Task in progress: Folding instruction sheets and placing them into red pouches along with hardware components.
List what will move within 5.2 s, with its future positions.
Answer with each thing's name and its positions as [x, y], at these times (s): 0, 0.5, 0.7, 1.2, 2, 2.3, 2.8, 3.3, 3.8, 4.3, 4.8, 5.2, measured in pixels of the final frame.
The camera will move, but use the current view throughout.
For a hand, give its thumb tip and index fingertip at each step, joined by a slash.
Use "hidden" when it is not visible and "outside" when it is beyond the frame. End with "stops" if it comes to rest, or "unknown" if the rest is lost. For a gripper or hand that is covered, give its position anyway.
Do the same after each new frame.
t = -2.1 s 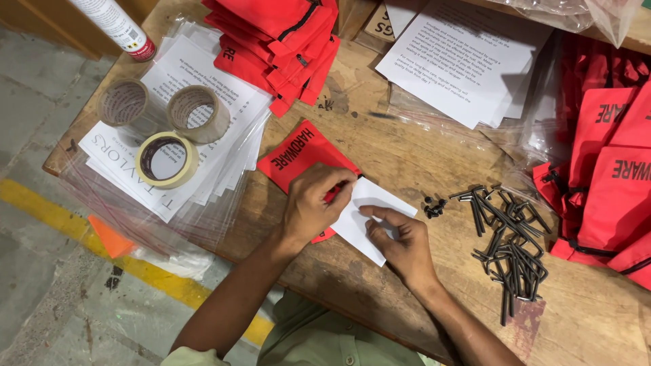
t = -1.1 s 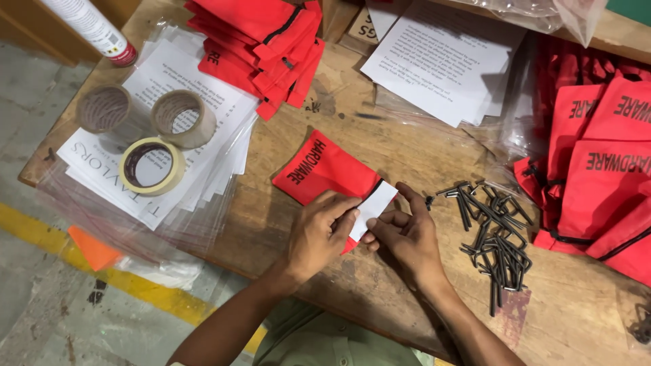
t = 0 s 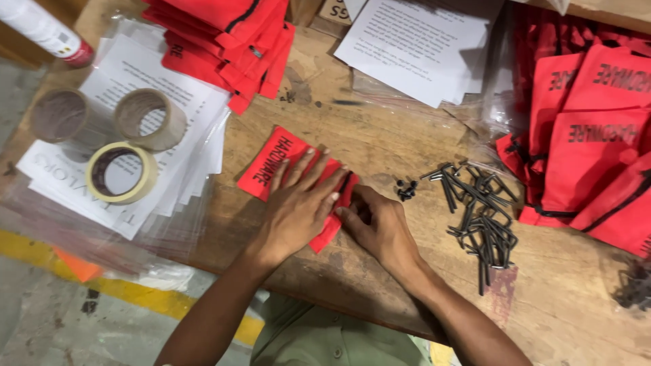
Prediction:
red HARDWARE zip pouch: [295, 183] [286, 183] [286, 183] [286, 183] [300, 188] [303, 190] [319, 201] [282, 187] stops
black Allen key: hidden hidden hidden hidden [418, 227] [351, 218] hidden hidden hidden hidden hidden hidden
bunch of small black screws: [407, 189] [407, 189] [407, 189] [407, 189] [407, 189] [407, 189] [407, 189] [407, 189] [401, 199] [403, 209] [383, 198] [368, 189]
left hand: [336, 198]/[342, 169] [342, 186]/[353, 161] [370, 173]/[380, 155] [372, 158]/[382, 150] [335, 202]/[326, 200] [330, 205]/[323, 199] [340, 207]/[332, 206] [357, 192]/[339, 191] [393, 210]/[395, 196] [392, 217]/[393, 209] [405, 219]/[391, 213] [364, 164]/[381, 173]
right hand: [341, 211]/[349, 193] [408, 202]/[402, 180] [407, 196]/[403, 183] [460, 197]/[459, 180] [433, 219]/[428, 217] [373, 221]/[366, 222] [344, 212]/[346, 196] [424, 205]/[427, 189] [403, 215]/[406, 202] [411, 230]/[414, 220] [413, 224]/[415, 212] [412, 200]/[413, 191]

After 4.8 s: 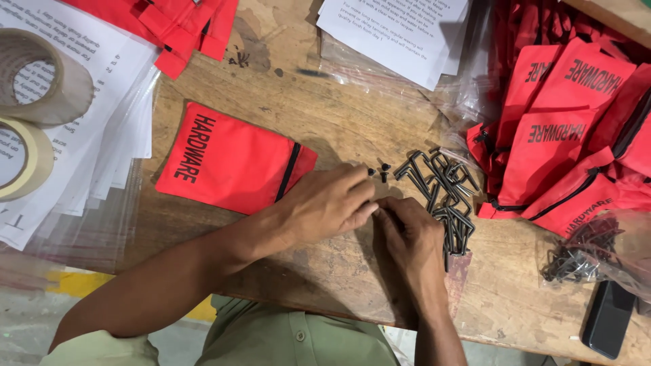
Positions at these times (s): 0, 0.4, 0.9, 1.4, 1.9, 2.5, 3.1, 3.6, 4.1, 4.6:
bunch of small black screws: [351, 183] [334, 173] [327, 170] [328, 167] [320, 173] stops
left hand: [373, 208]/[359, 200] [332, 142]/[352, 155] [301, 117]/[355, 137] [298, 114]/[356, 133] [290, 114]/[353, 133] [289, 113]/[353, 132] [291, 115]/[352, 133] [291, 116]/[356, 137] stops
right hand: [382, 213]/[384, 200] [388, 192]/[390, 182] [398, 195]/[400, 179] [389, 217]/[392, 205] [388, 168]/[389, 147] [379, 184]/[384, 176] [381, 178]/[379, 163] [386, 167]/[386, 152] [391, 166]/[396, 161] [402, 165]/[413, 159]

